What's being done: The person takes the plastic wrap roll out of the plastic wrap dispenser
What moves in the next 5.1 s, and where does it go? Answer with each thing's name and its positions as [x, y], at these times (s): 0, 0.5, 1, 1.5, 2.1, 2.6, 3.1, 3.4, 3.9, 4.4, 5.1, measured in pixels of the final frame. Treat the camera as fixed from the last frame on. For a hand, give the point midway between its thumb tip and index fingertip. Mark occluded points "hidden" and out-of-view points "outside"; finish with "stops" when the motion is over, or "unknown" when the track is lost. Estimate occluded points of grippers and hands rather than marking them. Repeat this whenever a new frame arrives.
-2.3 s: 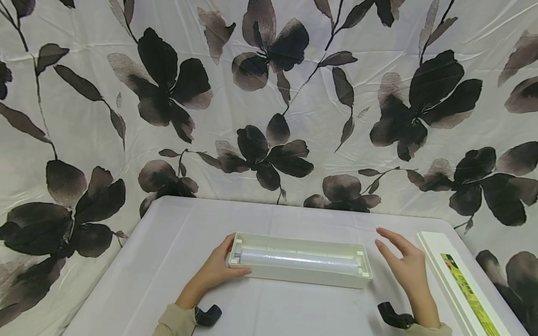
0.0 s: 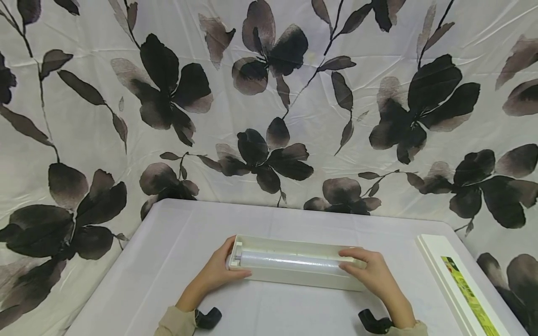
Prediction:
right hand: [330, 258] [327, 262] [322, 262] [314, 262] stops

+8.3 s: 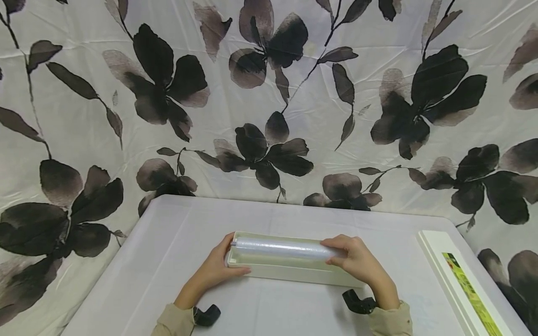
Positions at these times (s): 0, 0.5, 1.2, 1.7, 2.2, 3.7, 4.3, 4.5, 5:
plastic wrap roll: [297, 249] [298, 247] [303, 246] [307, 244] [312, 241] [329, 236] [337, 230] [340, 229] [348, 227]
right hand: [315, 252] [316, 251] [321, 249] [325, 247] [330, 246] [346, 244] [353, 240] [356, 240] [363, 240]

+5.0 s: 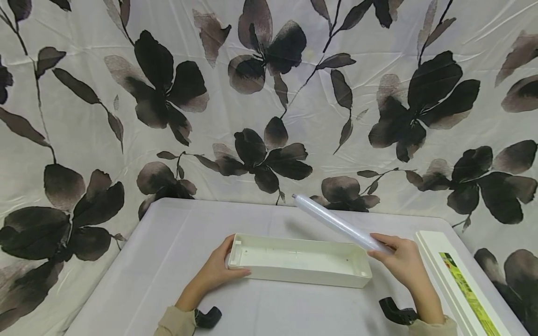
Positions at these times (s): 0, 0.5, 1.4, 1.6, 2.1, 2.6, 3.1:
plastic wrap roll: [346, 229] [352, 230] [371, 234] [375, 236] [389, 245] [399, 254] [408, 270]
right hand: [361, 242] [366, 245] [384, 257] [388, 260] [400, 270] [410, 281] [421, 301]

